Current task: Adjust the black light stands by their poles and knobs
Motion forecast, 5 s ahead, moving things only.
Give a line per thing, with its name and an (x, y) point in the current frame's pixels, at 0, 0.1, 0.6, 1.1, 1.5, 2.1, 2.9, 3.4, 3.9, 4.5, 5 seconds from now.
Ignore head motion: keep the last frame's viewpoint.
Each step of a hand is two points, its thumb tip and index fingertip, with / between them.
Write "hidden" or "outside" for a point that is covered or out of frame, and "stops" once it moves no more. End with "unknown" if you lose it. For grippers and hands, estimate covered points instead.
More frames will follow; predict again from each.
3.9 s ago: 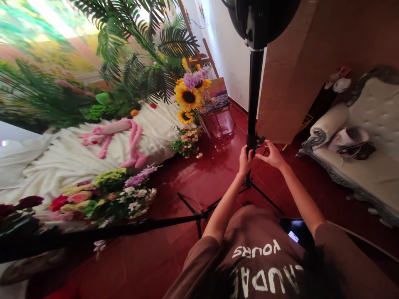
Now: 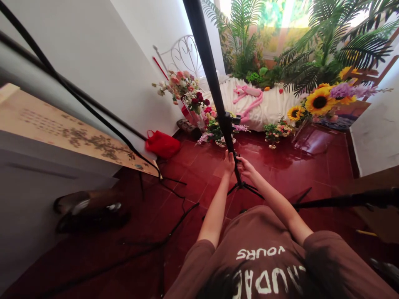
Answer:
black light stand: (226, 123) (227, 124) (225, 124) (229, 139) (230, 142) (231, 145) (232, 146) (232, 145) (226, 146) stops
left hand: (231, 151)/(233, 150) (231, 152)/(233, 151) (232, 152)/(232, 151) (233, 152)/(232, 150) (233, 153)/(231, 150) (232, 154)/(233, 152) (232, 153)/(232, 153) (232, 156)/(231, 152) (264, 188)/(265, 190) (349, 199)/(351, 197) (358, 202)/(357, 196)
right hand: (236, 157)/(244, 161) (238, 162)/(244, 162) (218, 130)/(224, 125) (221, 143)/(227, 143) (221, 146)/(227, 145) (230, 161)/(235, 149) (241, 160)/(242, 158) (251, 171)/(251, 167) (294, 208)/(295, 204) (360, 216)/(355, 212) (371, 209)/(373, 205)

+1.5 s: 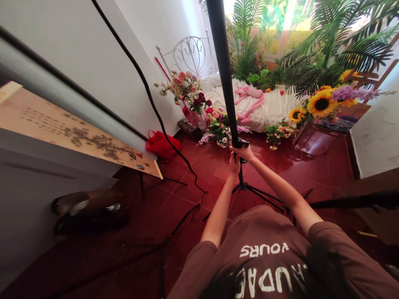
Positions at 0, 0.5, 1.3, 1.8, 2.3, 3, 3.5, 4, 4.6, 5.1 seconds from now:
black light stand: (373, 199) (373, 199) (373, 199) (373, 199) (373, 199) (375, 194) (375, 196) (373, 194) outside outside
left hand: (238, 154)/(236, 150) (237, 155)/(237, 152) (238, 153)/(237, 153) (237, 156)/(236, 152) (268, 188)/(269, 190) (355, 199)/(356, 197) (364, 202)/(363, 196) unknown
right hand: (228, 146)/(234, 145) (237, 162)/(241, 149) (246, 160)/(247, 159) (256, 171)/(256, 168) (299, 209)/(300, 205) (366, 216)/(360, 212) (377, 209)/(379, 205) (374, 205)/(380, 213) (391, 214)/(390, 208) (390, 207)/(377, 209)

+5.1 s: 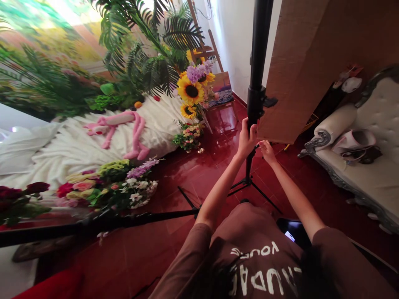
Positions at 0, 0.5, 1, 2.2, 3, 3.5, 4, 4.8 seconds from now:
black light stand: (256, 101) (256, 102) (257, 103) (243, 154) stops
black light stand: (115, 223) (115, 223) (115, 223) (115, 223) (103, 218) (111, 216) (107, 219) (38, 225)
left hand: (254, 125)/(255, 119) (253, 130)/(254, 128) (253, 142)/(252, 142) (219, 172)/(223, 173) (113, 230)/(107, 231) (115, 229)/(117, 223) (121, 227)/(117, 225) (35, 243)/(64, 231)

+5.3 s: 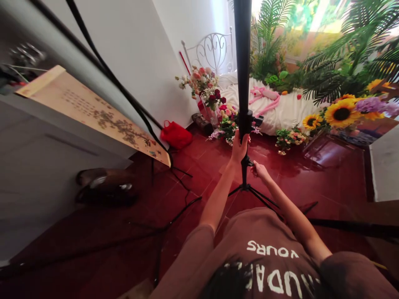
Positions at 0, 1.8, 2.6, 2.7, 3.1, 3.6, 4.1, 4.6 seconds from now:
black light stand: (368, 228) (368, 228) outside outside outside outside outside outside
black light stand: (245, 120) (269, 149) stops
left hand: (247, 133)/(246, 137) (273, 181)/(273, 180) (389, 235)/(384, 232) (389, 235)/(384, 232) (388, 235)/(384, 232) (387, 235)/(382, 232) (387, 234)/(382, 232) (384, 236)/(385, 230)
right hand: (253, 160)/(253, 168) (324, 232)/(322, 231) (397, 233)/(386, 245) (397, 234)/(387, 245) outside/(394, 238) outside outside outside

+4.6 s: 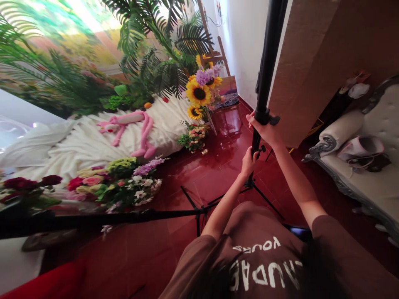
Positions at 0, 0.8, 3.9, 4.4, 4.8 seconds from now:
black light stand: (262, 116) (257, 142) (262, 142) stops
black light stand: (62, 223) (62, 223) (62, 223) outside outside
left hand: (256, 152)/(256, 148) (256, 153)/(255, 149) (157, 215)/(157, 216) (114, 225)/(121, 216) (118, 222)/(129, 214)
right hand: (248, 117)/(250, 120) (264, 153)/(263, 146) (227, 181)/(230, 185) (174, 208)/(180, 213) (138, 213)/(141, 219)

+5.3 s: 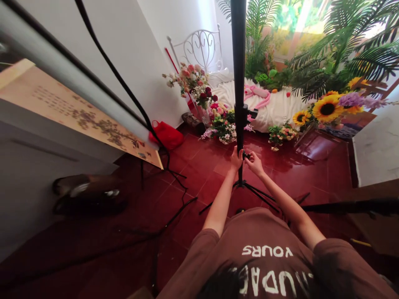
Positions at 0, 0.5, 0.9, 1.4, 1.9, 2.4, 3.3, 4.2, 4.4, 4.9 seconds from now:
black light stand: (240, 114) (240, 115) (241, 115) (241, 140) (240, 142) (240, 142) (240, 142) (235, 142) stops
right hand: (244, 157)/(247, 158) (240, 144)/(244, 130) (231, 117)/(235, 116) (232, 142)/(236, 140) (243, 153)/(246, 146) (245, 158)/(246, 161) (260, 173)/(263, 173) (299, 212)/(303, 214) (311, 225)/(316, 228) (372, 230)/(373, 232)

